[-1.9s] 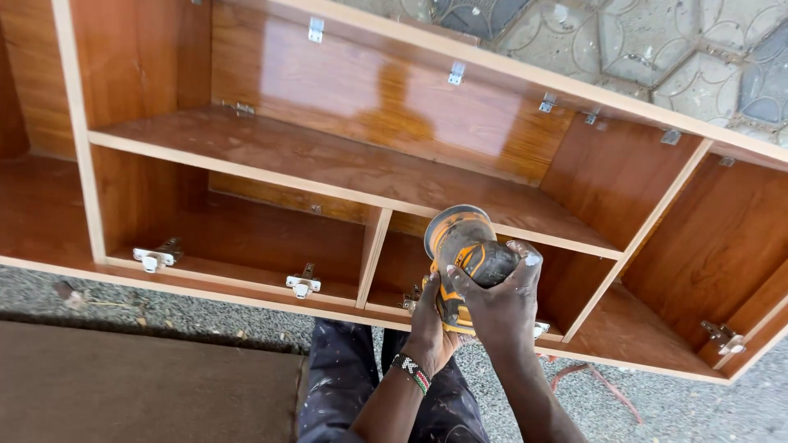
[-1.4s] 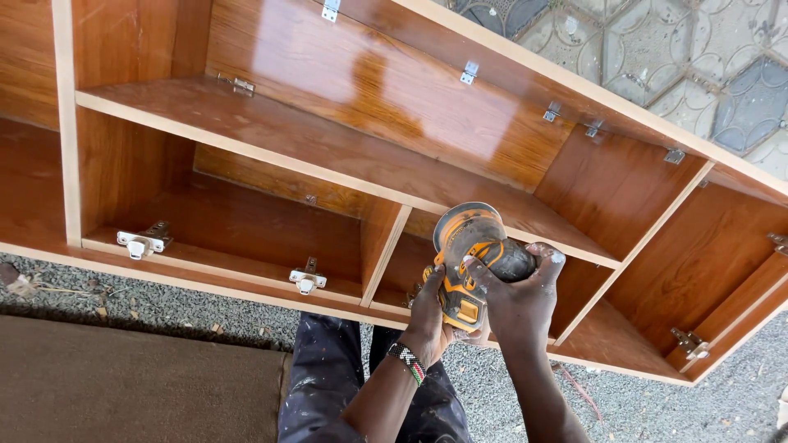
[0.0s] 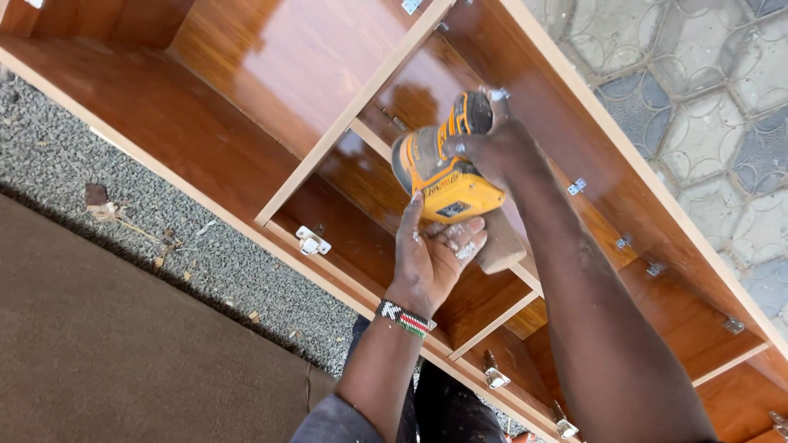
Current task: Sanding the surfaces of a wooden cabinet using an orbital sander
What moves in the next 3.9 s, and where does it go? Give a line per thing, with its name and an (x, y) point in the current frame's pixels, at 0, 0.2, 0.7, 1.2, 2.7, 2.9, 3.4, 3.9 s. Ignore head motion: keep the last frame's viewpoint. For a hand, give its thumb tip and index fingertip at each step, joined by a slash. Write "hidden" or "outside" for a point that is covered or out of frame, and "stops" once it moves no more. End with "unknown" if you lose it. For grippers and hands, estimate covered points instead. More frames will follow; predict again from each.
orange and grey orbital sander: (451, 166) (501, 216) (624, 361) (572, 339) (414, 234) (468, 277) (439, 247) (360, 176)
left hand: (416, 193)/(449, 212) (470, 236)/(495, 253) (583, 370)/(609, 388) (520, 339)/(556, 344) (423, 229)/(386, 195) (483, 285)/(444, 237) (457, 264)/(439, 209) (377, 193)/(348, 133)
right hand: (439, 149)/(477, 99) (496, 203)/(536, 160) (636, 365)/(680, 336) (569, 349)/(630, 321) (433, 275)/(408, 257) (473, 310)/(461, 308) (430, 275)/(408, 262) (362, 211)/(338, 205)

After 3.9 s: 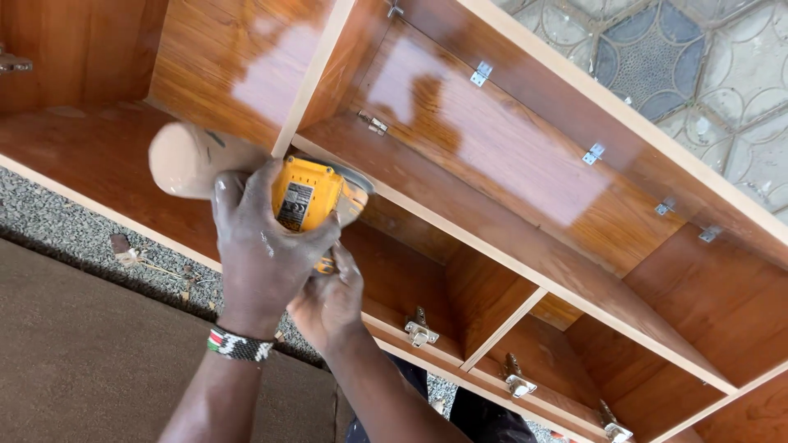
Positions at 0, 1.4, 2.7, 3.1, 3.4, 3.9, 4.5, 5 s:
orange and grey orbital sander: (314, 203) (319, 227) (490, 286) (583, 335) (519, 310) (482, 276) (488, 271) (698, 369)
left hand: (330, 219)/(279, 164) (287, 255)/(317, 263) (447, 276)/(468, 276) (540, 319)/(565, 327) (470, 300)/(490, 303) (434, 275)/(457, 273) (442, 276)/(474, 292) (660, 366)/(688, 385)
right hand: (329, 237)/(306, 234) (270, 252)/(320, 190) (480, 302)/(547, 278) (587, 348)/(649, 339) (511, 327)/(578, 301) (465, 298)/(540, 263) (477, 287)/(524, 249) (736, 363)/(777, 349)

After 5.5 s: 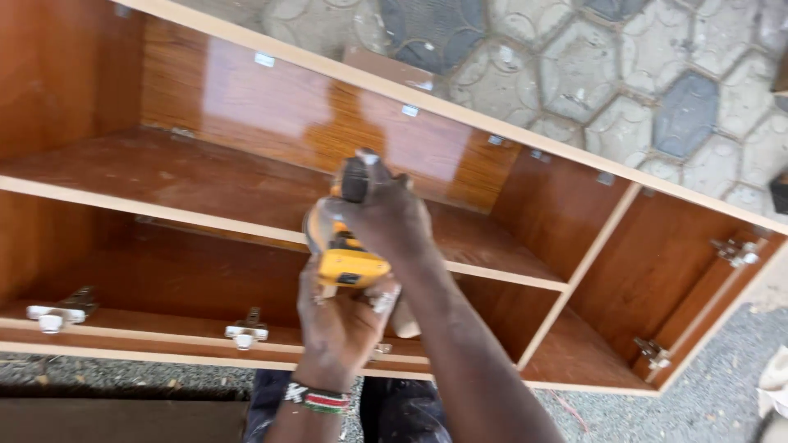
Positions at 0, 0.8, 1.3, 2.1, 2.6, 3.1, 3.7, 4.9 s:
orange and grey orbital sander: (347, 231) (554, 298) (443, 304) (478, 305) (587, 324) (483, 314) (506, 302) (453, 314)
left hand: (321, 253)/(352, 244) (518, 310)/(539, 328) (389, 307)/(415, 311) (420, 305)/(439, 311) (540, 311)/(564, 333) (434, 319)/(453, 327) (466, 287)/(466, 280) (429, 307)/(413, 303)
right hand: (329, 205)/(361, 152) (553, 295)/(598, 262) (434, 321)/(491, 293) (473, 323)/(528, 302) (591, 328)/(635, 332) (474, 334)/(523, 305) (513, 314)/(535, 321) (466, 342)/(463, 339)

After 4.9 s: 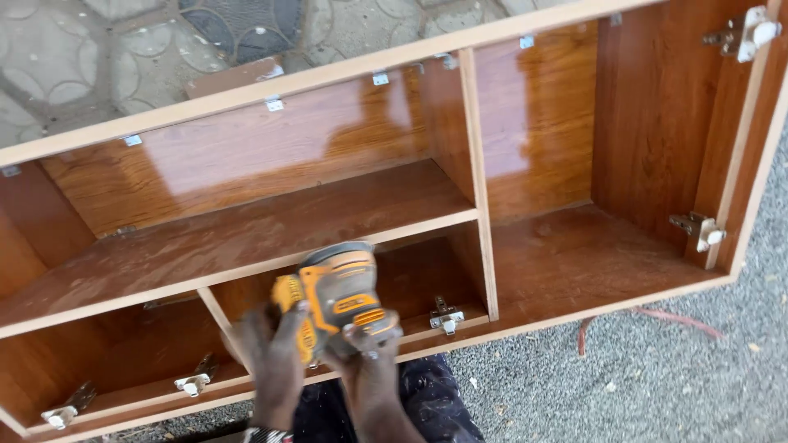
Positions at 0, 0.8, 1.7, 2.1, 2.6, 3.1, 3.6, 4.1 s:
orange and grey orbital sander: (339, 299) (310, 272) (257, 294) (331, 300) (327, 281) (355, 275) (276, 302) (296, 293)
left hand: (302, 304)/(289, 306) (300, 306)/(330, 296) (249, 310)/(290, 293) (319, 311)/(338, 299) (321, 302)/(335, 293) (346, 301)/(378, 293) (274, 321)/(291, 330) (283, 314)/(311, 314)
right hand: (346, 327)/(370, 318) (273, 324)/(318, 254) (219, 349)/(262, 271) (309, 361)/(336, 311) (326, 346)/(339, 280) (343, 300)/(377, 250) (255, 334)/(286, 275) (287, 315)/(317, 262)

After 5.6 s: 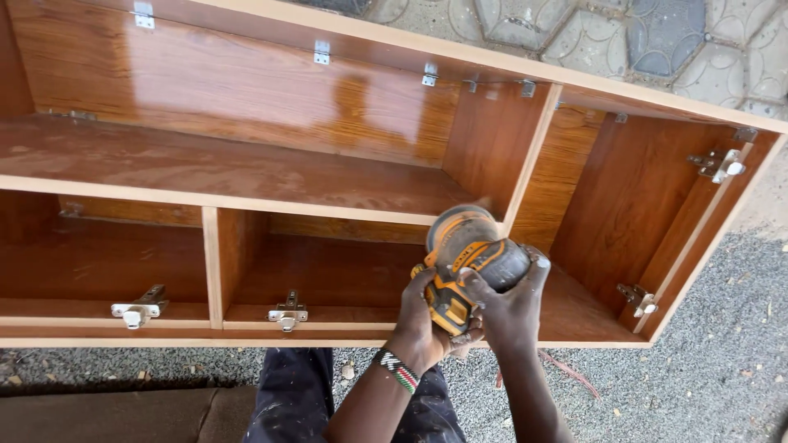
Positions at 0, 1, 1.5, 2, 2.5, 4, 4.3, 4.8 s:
orange and grey orbital sander: (468, 265) (234, 273) (230, 295) (229, 323) (221, 280) (237, 224) (240, 218) (235, 295)
left hand: (440, 263)/(465, 286) (253, 298)/(274, 282) (254, 313)/(266, 290) (258, 333)/(261, 320) (246, 296)/(251, 272) (248, 245)/(272, 217) (254, 239)/(282, 209) (251, 320)/(265, 300)
right hand: (460, 267)/(517, 248) (211, 323)/(201, 244) (225, 338)/(191, 266) (228, 361)/(195, 301) (202, 316)/(184, 245) (217, 260)/(206, 175) (214, 253)/(211, 163) (221, 344)/(225, 264)

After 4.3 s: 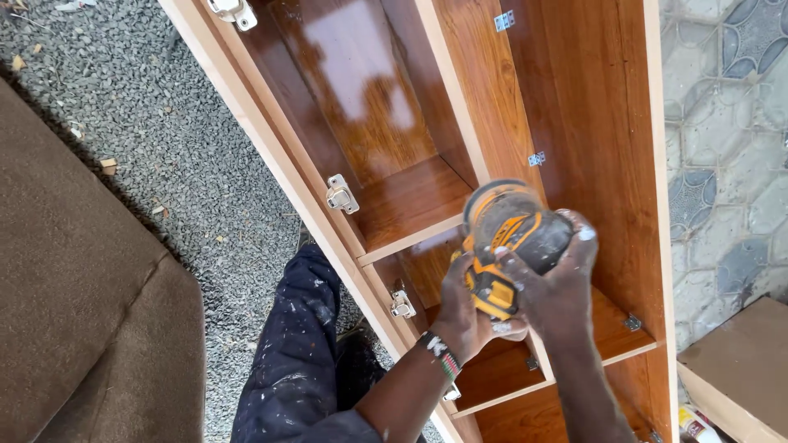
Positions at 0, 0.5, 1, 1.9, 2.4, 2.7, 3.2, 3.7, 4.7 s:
orange and grey orbital sander: (507, 240) (431, 270) (471, 250) (396, 238) (420, 242) (431, 261) (422, 264) (467, 262) (428, 229)
left hand: (482, 252)/(508, 253) (408, 291)/(434, 289) (447, 268)/(477, 262) (390, 265)/(436, 272) (403, 269)/(438, 265) (404, 274)/(418, 279) (385, 221)/(397, 268) (495, 251)/(466, 277) (366, 201)/(378, 231)
right hand: (494, 252)/(563, 213) (409, 299)/(454, 247) (459, 274)/(514, 223) (363, 230)/(380, 179) (392, 262)/(445, 207) (404, 277)/(463, 252) (437, 276)/(452, 295) (480, 286)/(469, 292) (431, 208)/(468, 243)

